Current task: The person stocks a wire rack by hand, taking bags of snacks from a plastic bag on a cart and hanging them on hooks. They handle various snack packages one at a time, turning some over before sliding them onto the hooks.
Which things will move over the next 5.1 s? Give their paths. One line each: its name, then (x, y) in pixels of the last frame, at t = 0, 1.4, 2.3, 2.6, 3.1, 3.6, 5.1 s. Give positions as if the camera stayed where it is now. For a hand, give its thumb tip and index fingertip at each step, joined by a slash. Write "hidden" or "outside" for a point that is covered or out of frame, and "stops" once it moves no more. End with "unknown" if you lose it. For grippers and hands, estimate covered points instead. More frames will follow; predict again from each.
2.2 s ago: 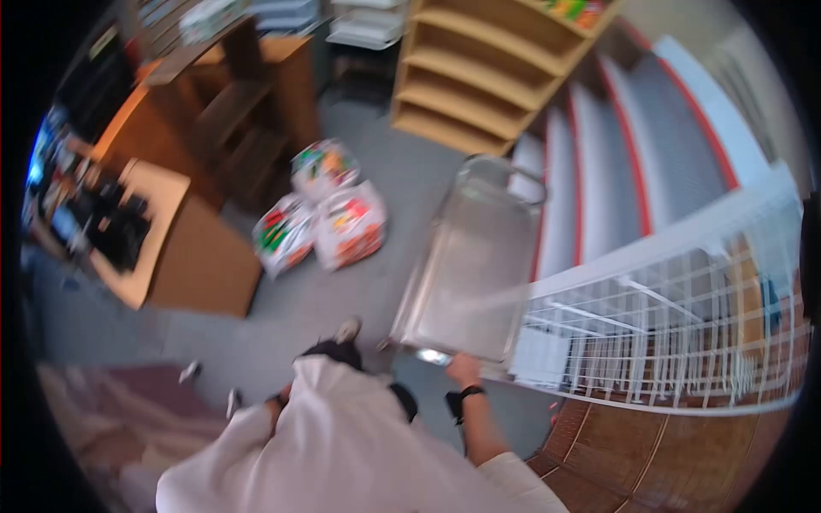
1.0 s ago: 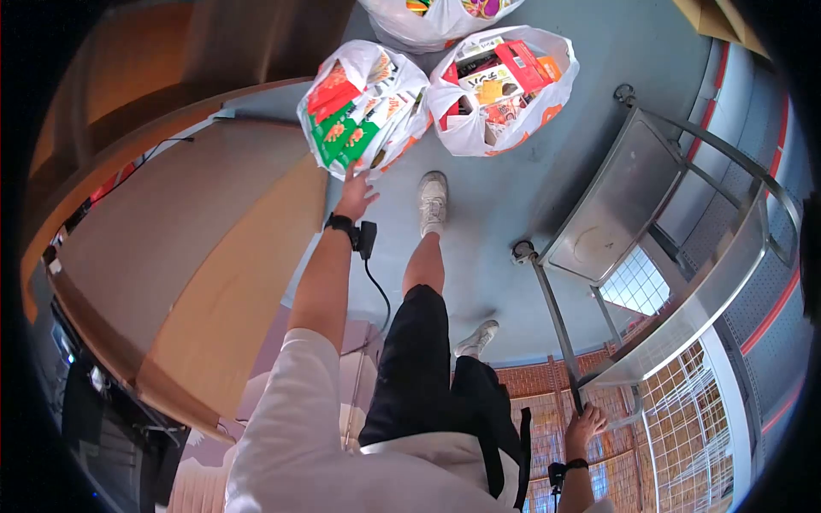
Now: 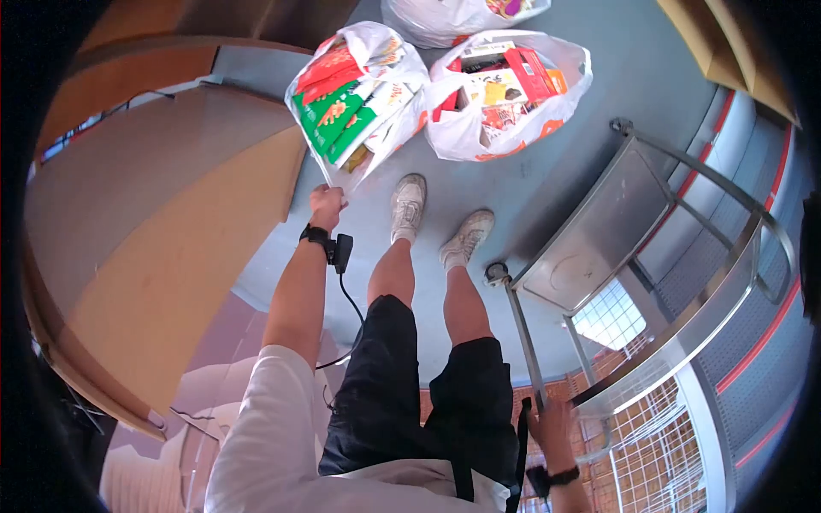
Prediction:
white plastic bag of snack packets: (358, 103) (309, 251) (333, 268) (358, 305) (383, 272) (354, 299) (369, 299)
stack of red snack packets: (333, 69) (333, 69) (333, 69) (333, 69) (503, 166) (519, 181) (422, 425)
left hand: (341, 190)/(333, 185) (251, 292)/(245, 284) (274, 282)/(264, 275) (265, 306)/(260, 294) (385, 274)/(430, 275) (364, 282)/(388, 288) (374, 495)/(391, 491)
right hand: (532, 410)/(548, 401) (383, 357)/(411, 374) (363, 401)/(363, 404) (393, 441)/(391, 434) (377, 415)/(381, 403) (352, 407)/(365, 406) outside

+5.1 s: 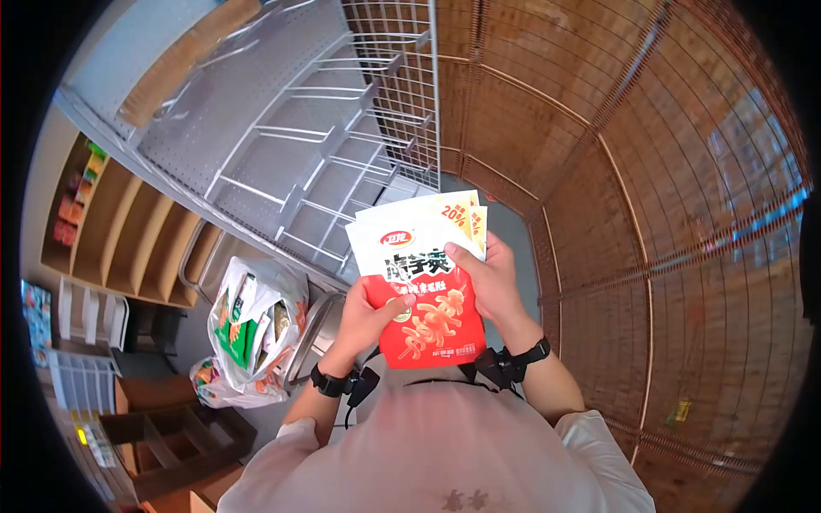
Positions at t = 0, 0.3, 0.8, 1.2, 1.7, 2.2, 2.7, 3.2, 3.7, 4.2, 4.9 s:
stack of red snack packets: (421, 282) (397, 263) (391, 222) (406, 194) (315, 165) (259, 157) (241, 146) (201, 154) (190, 153) stops
stack of green snack packets: (241, 327) (241, 327) (241, 327) (241, 327) (241, 327) (241, 327) (241, 327) (241, 327) (230, 320) (233, 316) (211, 379)
left hand: (406, 299)/(393, 277) (388, 265)/(375, 249) (383, 217)/(359, 214) (408, 196)/(371, 202) (325, 167)/(273, 182) (227, 192)/(237, 183) (211, 186)/(225, 178) (282, 264)/(272, 260) (249, 348)/(225, 336) (242, 325)/(227, 303) (220, 385)/(213, 383)
right hand: (449, 248)/(448, 234) (408, 220)/(404, 217) (390, 182)/(387, 188) (386, 151)/(380, 155) (290, 110)/(284, 117) (227, 106)/(221, 109) (213, 97)/(206, 100) (188, 104)/(190, 103) (221, 107)/(219, 93) (335, 146)/(331, 143) (302, 213)/(298, 215)

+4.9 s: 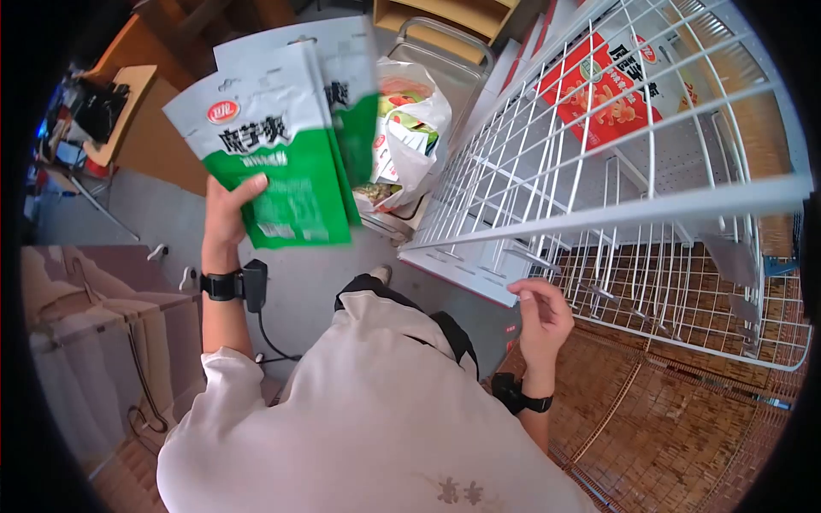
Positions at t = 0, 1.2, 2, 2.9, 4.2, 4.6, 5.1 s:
stack of green snack packets: (276, 141) (524, 348) (528, 340) (528, 330) (573, 297) (604, 261) (610, 243)
left hand: (268, 173)/(270, 151) (515, 339)/(504, 307) (518, 348)/(507, 309) (511, 324)/(512, 309) (572, 292)/(579, 266) (603, 260)/(611, 232) (608, 228)/(616, 206)
right hand: (527, 291)/(524, 286) (556, 339)/(563, 312) (575, 327)/(573, 312) (596, 307)/(590, 294) (648, 286)/(648, 270) (684, 261)/(682, 241) (698, 249)/(696, 235)

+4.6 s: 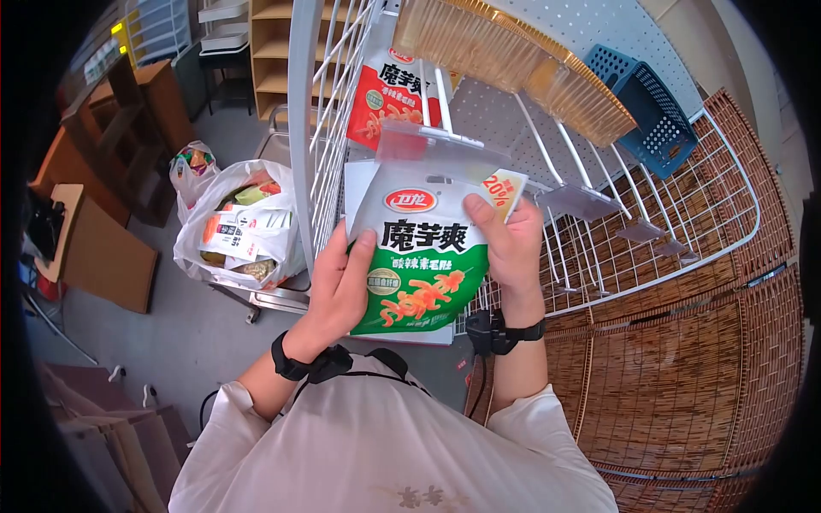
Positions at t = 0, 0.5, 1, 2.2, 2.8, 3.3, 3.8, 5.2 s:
stack of green snack packets: (423, 248) (420, 229) (424, 213) (401, 115) stops
stack of white snack packets: (246, 235) (246, 235) (246, 235) (249, 224) (186, 209) (220, 325) (290, 365) (391, 391)
left hand: (371, 239)/(382, 215) (355, 210)/(373, 192) (361, 196)/(371, 181) (238, 245)/(239, 212) (182, 229)/(181, 222) (208, 293)/(229, 301) (260, 383)/(258, 347) (391, 407)/(367, 368)
right hand: (470, 201)/(466, 187) (468, 181)/(463, 170) (468, 155)/(463, 143) (435, 249)/(448, 228) (370, 309)/(364, 302) (248, 282)/(245, 261) (289, 333)/(281, 317) (411, 345)/(407, 334)

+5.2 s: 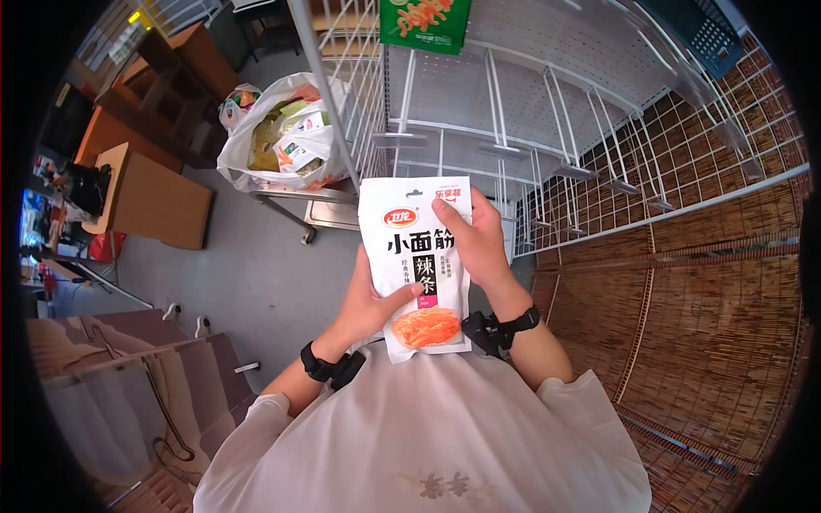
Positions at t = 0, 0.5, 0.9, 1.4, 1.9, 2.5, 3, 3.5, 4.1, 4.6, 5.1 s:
stack of white snack packets: (418, 267) (415, 245) (478, 201) (530, 147) (550, 86) (511, 8) stops
white spicy strip packet: (303, 151) (303, 151) (303, 151) (303, 151) (303, 151) (303, 151) (303, 151) (298, 141) (277, 205) (516, 91) (561, 64)
left hand: (414, 282)/(392, 237) (377, 222)/(386, 208) (443, 155)/(452, 140) (509, 87)/(510, 81) (525, 25)/(525, 16) (476, 46)/(449, 36) (277, 178)/(283, 179) (300, 151)/(299, 128) (269, 156)/(294, 187) (458, 97)/(495, 82) (530, 56)/(537, 57)
right hand: (439, 204)/(436, 196) (441, 190)/(446, 181) (526, 151)/(529, 142) (578, 100)/(577, 90) (596, 42)/(594, 26) outside outside (522, 107)/(529, 94) (288, 149)/(284, 119) (541, 96)/(560, 86) (588, 62)/(597, 48)

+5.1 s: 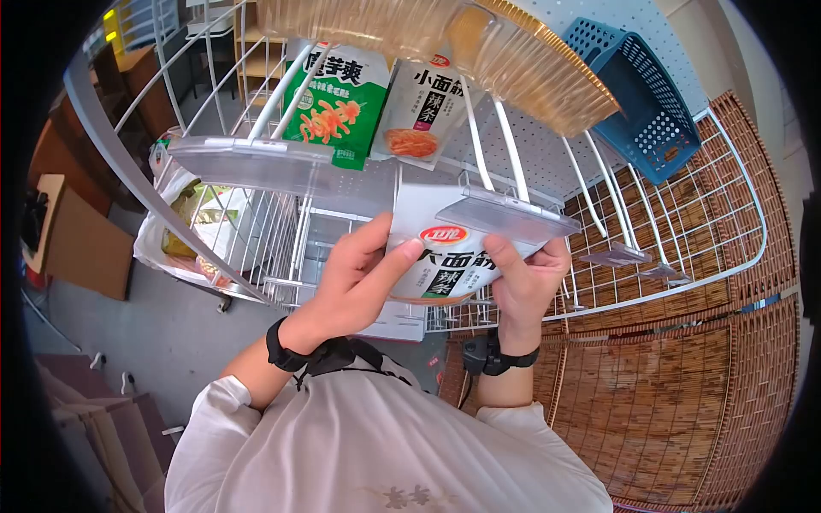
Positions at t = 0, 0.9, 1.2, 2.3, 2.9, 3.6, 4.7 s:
white spicy strip packet: (455, 246) (447, 134) (437, 124) (425, 117) stops
clear pouch of nuts: (216, 260) (216, 260) (216, 260) (157, 226) (194, 361) (487, 265) (547, 270)
left hand: (417, 244)/(428, 236) (354, 272)/(349, 218) (207, 317)/(217, 307) (173, 238)/(151, 230) (147, 344)/(232, 338) (379, 344)/(396, 330) (386, 310)/(397, 297)
right hand: (491, 241)/(509, 215) (482, 110)/(496, 105) (454, 110)/(483, 101) (294, 317)/(295, 310) (192, 335)/(202, 320) (528, 232)/(525, 220) (593, 243)/(590, 232)

